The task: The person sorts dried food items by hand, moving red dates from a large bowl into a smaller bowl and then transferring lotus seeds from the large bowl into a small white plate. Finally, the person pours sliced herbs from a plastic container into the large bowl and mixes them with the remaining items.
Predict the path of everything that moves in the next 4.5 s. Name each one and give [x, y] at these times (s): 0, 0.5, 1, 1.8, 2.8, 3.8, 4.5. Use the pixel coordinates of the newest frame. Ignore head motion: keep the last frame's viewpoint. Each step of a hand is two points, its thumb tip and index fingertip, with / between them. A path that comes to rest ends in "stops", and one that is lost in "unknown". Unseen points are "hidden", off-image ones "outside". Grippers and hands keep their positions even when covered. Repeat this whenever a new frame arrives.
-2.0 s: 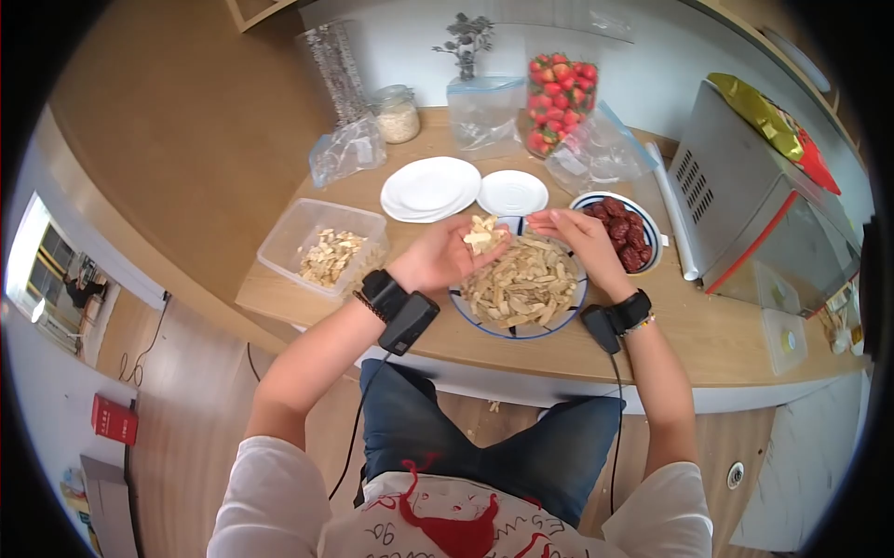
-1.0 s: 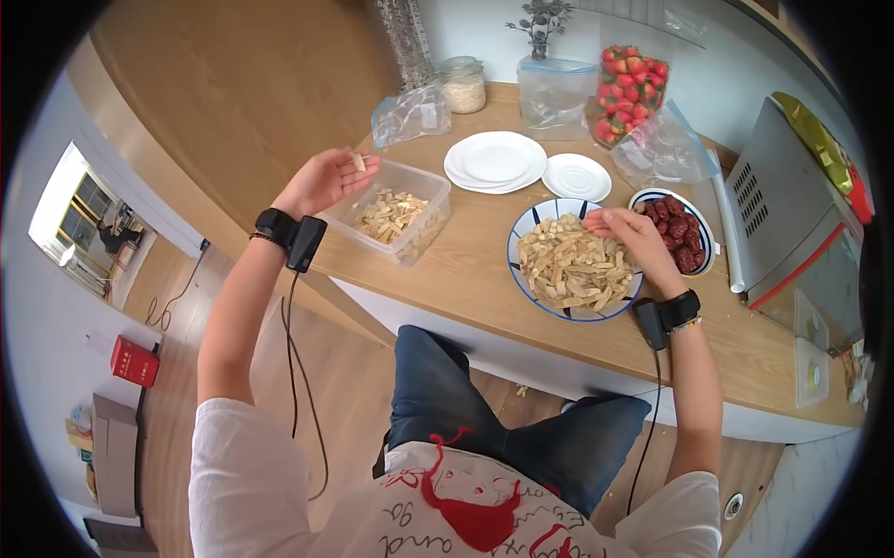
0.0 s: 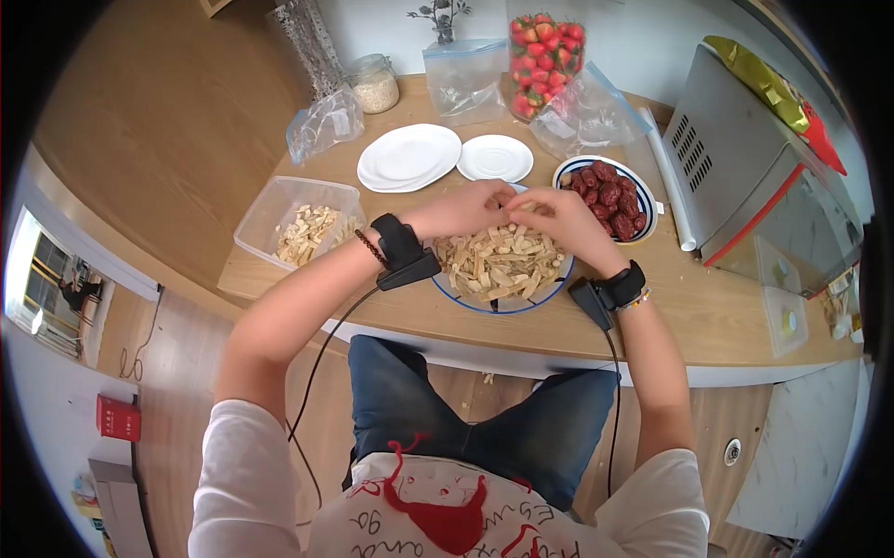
small bunch of dried herb slices: [506, 211] [454, 197] [399, 186] hidden hidden hidden hidden
small bunch of dried herb slices: hidden hidden hidden [539, 231] [516, 210] [354, 179] hidden
left hand: [512, 218]/[516, 206] [505, 179]/[539, 194] [390, 169]/[415, 161] [321, 162]/[336, 153] [503, 187]/[538, 193] [360, 167]/[381, 158] [341, 167]/[359, 160]
right hand: [518, 218]/[513, 208] [521, 205]/[508, 197] [529, 206]/[520, 200] [540, 256]/[530, 228] [535, 187]/[523, 187] [541, 179]/[527, 177] [513, 247]/[501, 219]

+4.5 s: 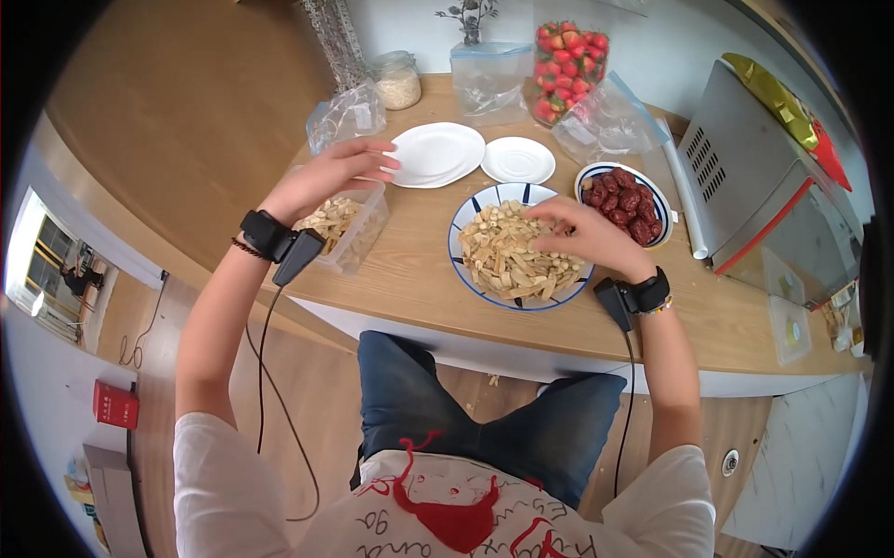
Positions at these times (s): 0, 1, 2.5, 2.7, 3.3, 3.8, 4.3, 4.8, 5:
small bunch of dried herb slices: hidden [526, 210] [297, 205] hidden hidden hidden hidden hidden hidden
small bunch of dried herb slices: hidden hidden hidden [545, 277] [528, 233] [530, 227] [523, 228] [534, 223] [521, 214]
left hand: [374, 157]/[391, 152] [515, 231]/[515, 226] [294, 182]/[313, 181] [305, 188]/[320, 191] [475, 232]/[484, 216] [514, 282]/[532, 270] [513, 230]/[523, 232] [519, 205]/[547, 219] [500, 194]/[530, 204]
right hand: [541, 245]/[529, 218] [547, 218]/[544, 214] [561, 279]/[551, 263] [554, 290]/[544, 276] [541, 241]/[540, 237] [542, 234]/[542, 232] [544, 225]/[543, 224] [551, 212]/[541, 202] [553, 208]/[545, 200]

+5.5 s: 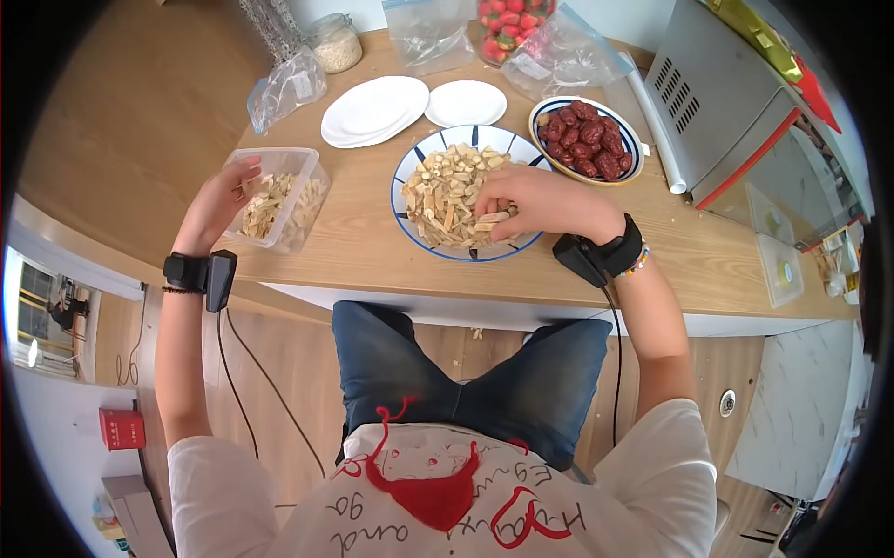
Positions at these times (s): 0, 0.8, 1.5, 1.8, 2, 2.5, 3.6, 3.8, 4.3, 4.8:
small bunch of dried herb slices: [492, 218] [465, 187] hidden hidden hidden hidden hidden hidden hidden hidden
small bunch of dried herb slices: hidden hidden [487, 186] [493, 167] [488, 156] [416, 145] hidden hidden hidden hidden
small bunch of dried herb slices: hidden hidden hidden hidden hidden hidden [488, 131] [476, 148] [271, 155] hidden
left hand: [241, 163]/[259, 158] [442, 154]/[476, 167] [235, 162]/[254, 157] [310, 144]/[333, 136] [406, 140]/[435, 150] [399, 136]/[435, 138] [401, 129]/[440, 148] [451, 136]/[490, 156] [261, 148]/[285, 143] [233, 161]/[252, 152]
right hand: [494, 235]/[491, 215] [482, 174]/[467, 163] [497, 193]/[490, 182] [494, 163]/[491, 157] [495, 149]/[486, 140] [505, 147]/[494, 134] [495, 142]/[490, 138] [494, 150]/[483, 136] [515, 169]/[517, 156] [513, 162]/[508, 155]

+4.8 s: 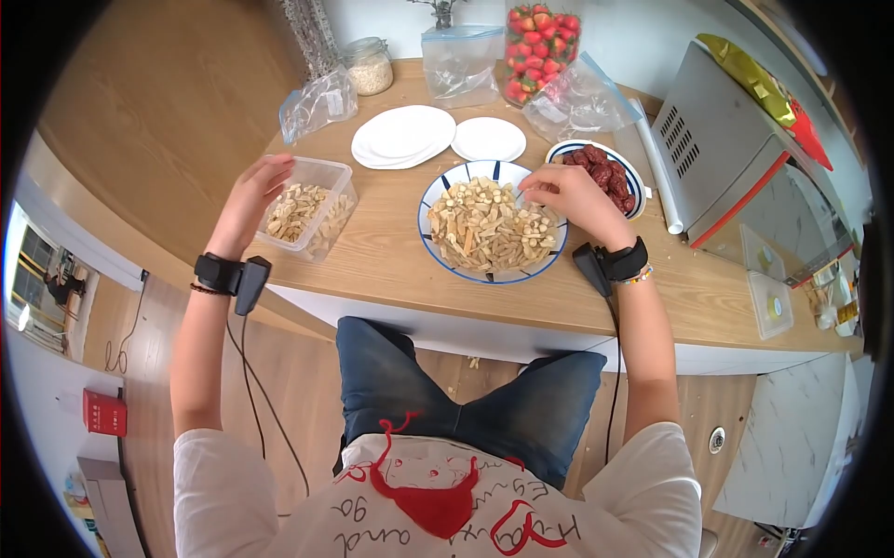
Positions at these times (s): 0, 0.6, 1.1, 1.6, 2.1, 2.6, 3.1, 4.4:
small bunch of dried herb slices: hidden [518, 192] [473, 193] [268, 186] hidden hidden hidden hidden
small bunch of dried herb slices: hidden hidden hidden hidden hidden [520, 194] [522, 168] hidden
left hand: [274, 164]/[292, 159] [481, 173]/[510, 187] [459, 171]/[490, 179] [262, 173]/[279, 169] [367, 173]/[376, 161] [531, 263]/[534, 248] [495, 191]/[500, 188] [288, 166]/[303, 168]
right hand: [531, 197]/[527, 191] [518, 180]/[509, 173] [524, 171]/[515, 167] [538, 237]/[535, 216] [538, 230]/[536, 223] [530, 193]/[525, 190] [533, 173]/[527, 165] [527, 192]/[524, 187]

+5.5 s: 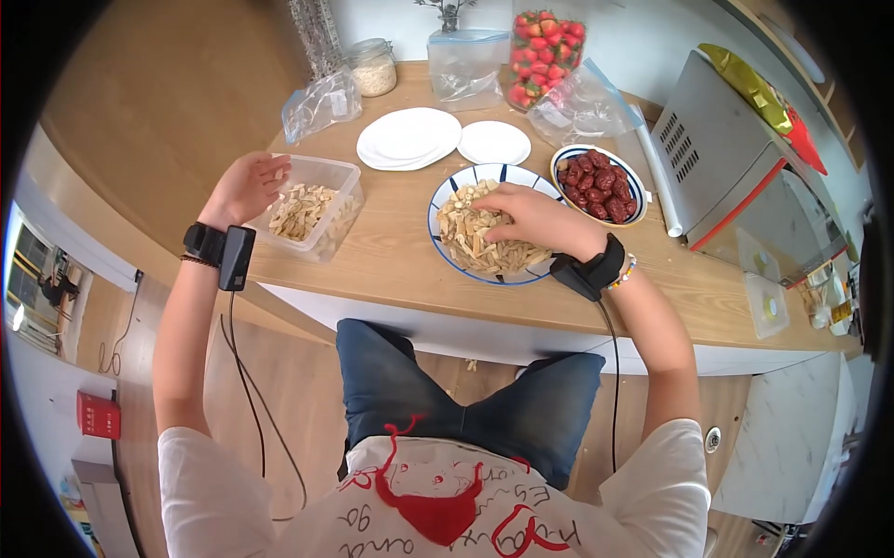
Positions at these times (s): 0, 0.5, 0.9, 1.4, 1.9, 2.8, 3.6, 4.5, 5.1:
small bunch of dried herb slices: hidden [504, 198] [540, 189] [516, 182] [518, 183] hidden hidden hidden hidden
small bunch of dried herb slices: hidden hidden hidden hidden hidden hidden hidden [454, 222] [497, 183]
left hand: [268, 154]/[289, 158] [367, 134]/[390, 127] [403, 122]/[429, 114] [388, 131]/[418, 121] [387, 134]/[416, 125] [378, 133]/[412, 124] [397, 138]/[418, 129] unknown
right hand: [492, 239]/[479, 210] [504, 203]/[502, 205] [540, 177]/[528, 183] [520, 170]/[502, 174] [510, 166]/[503, 174] [313, 108]/[319, 136] [443, 218]/[452, 207] [458, 235]/[451, 221] [494, 166]/[480, 181]

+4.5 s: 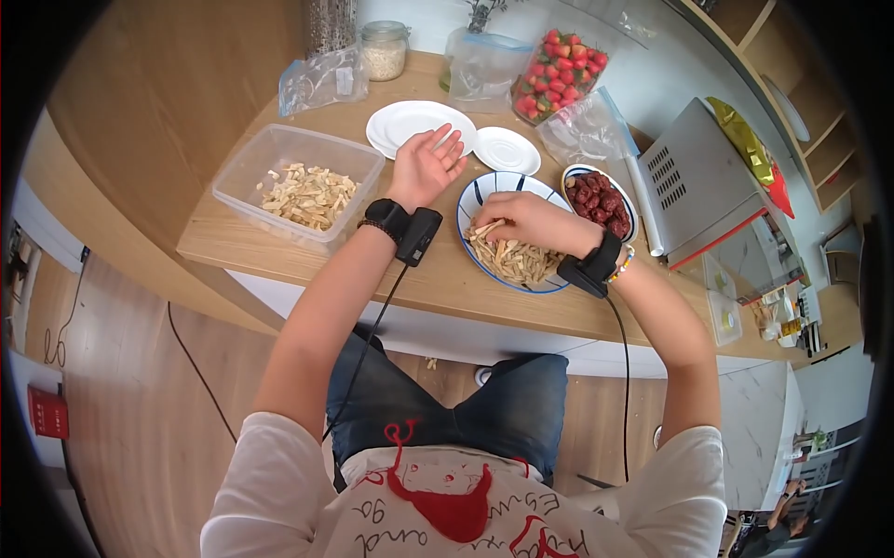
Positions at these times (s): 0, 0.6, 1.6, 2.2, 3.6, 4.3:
small bunch of dried herb slices: [489, 227] [533, 195] [511, 207] [520, 208] hidden hidden
small bunch of dried herb slices: hidden hidden hidden hidden [478, 220] [521, 194]
right hand: [494, 241]/[485, 227] [533, 179]/[515, 190] [523, 201]/[502, 199] [526, 188]/[501, 194] [483, 230]/[478, 218] [523, 192]/[505, 190]

